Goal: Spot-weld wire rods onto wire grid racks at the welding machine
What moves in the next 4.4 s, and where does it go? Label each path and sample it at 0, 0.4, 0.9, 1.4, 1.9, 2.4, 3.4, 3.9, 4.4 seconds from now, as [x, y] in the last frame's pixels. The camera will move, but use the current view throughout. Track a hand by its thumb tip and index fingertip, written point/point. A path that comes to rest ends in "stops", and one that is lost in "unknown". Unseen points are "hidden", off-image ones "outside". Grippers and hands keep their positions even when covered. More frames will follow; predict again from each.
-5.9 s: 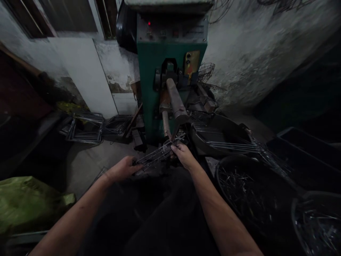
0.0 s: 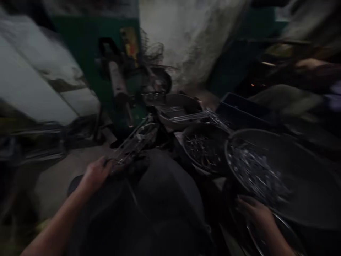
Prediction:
wire grid rack: [133, 144] [135, 141] [139, 137] [136, 131] [137, 125] [136, 123] [137, 125] [138, 126] [138, 137]
left hand: [110, 162]/[109, 166] [116, 159]/[114, 164] [122, 152]/[121, 157] [124, 146]/[123, 151] [125, 139]/[125, 144] [126, 135]/[125, 140] [130, 129]/[129, 134] [129, 131]/[127, 137] [119, 131]/[120, 141]
right hand: [237, 191]/[235, 195] [175, 168]/[174, 169] [135, 148]/[140, 150] [123, 142]/[128, 143] [124, 136]/[128, 136] [125, 131]/[129, 131] [128, 145]/[132, 144] [133, 142]/[130, 136] [145, 149]/[141, 143]

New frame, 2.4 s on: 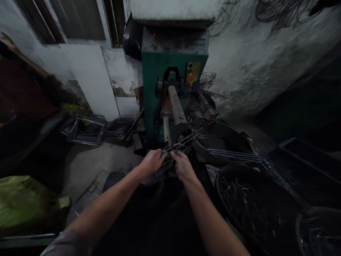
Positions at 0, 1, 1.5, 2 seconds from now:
wire grid rack: [180, 146] [181, 148] [180, 149] [177, 161]
left hand: [166, 154]/[163, 158] [171, 149]/[168, 154] [171, 151]/[167, 156] [163, 149]/[160, 158]
right hand: [170, 152]/[171, 152] [167, 167]/[170, 166] [169, 163]/[168, 155] [179, 176]/[176, 167]

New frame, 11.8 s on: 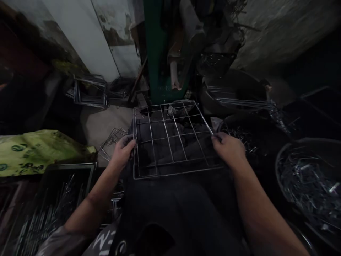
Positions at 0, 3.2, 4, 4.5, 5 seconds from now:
wire grid rack: [173, 138] hidden [177, 140] [178, 144] [167, 147]
short bent wire rod: hidden hidden hidden [209, 111] [173, 113]
right hand: [213, 137]/[214, 137] [243, 124]/[244, 124] unknown

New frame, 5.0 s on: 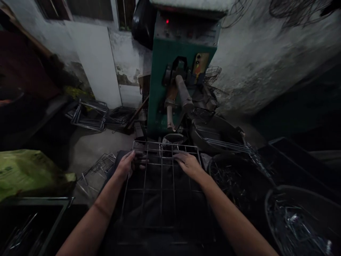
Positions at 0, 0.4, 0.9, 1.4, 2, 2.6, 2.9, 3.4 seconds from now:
wire grid rack: [161, 186] [161, 186] [161, 185] [161, 189] [164, 195] [164, 187] [160, 181] [166, 168]
short bent wire rod: [168, 151] [167, 152] [168, 151] [169, 152] [174, 158] [171, 152] [167, 149] [170, 139]
left hand: [137, 151]/[142, 153] [138, 151]/[142, 153] [134, 155]/[138, 157] [127, 160]/[133, 164] [119, 173]/[127, 179] [127, 160]/[134, 163] [131, 154]/[135, 158] [138, 143]/[142, 147]
right hand: [177, 158]/[171, 157] [178, 158]/[176, 151] [176, 155]/[175, 157] [179, 156]/[177, 159] [189, 163]/[183, 164] [182, 156]/[178, 158] [173, 152]/[172, 154] [176, 141]/[176, 143]

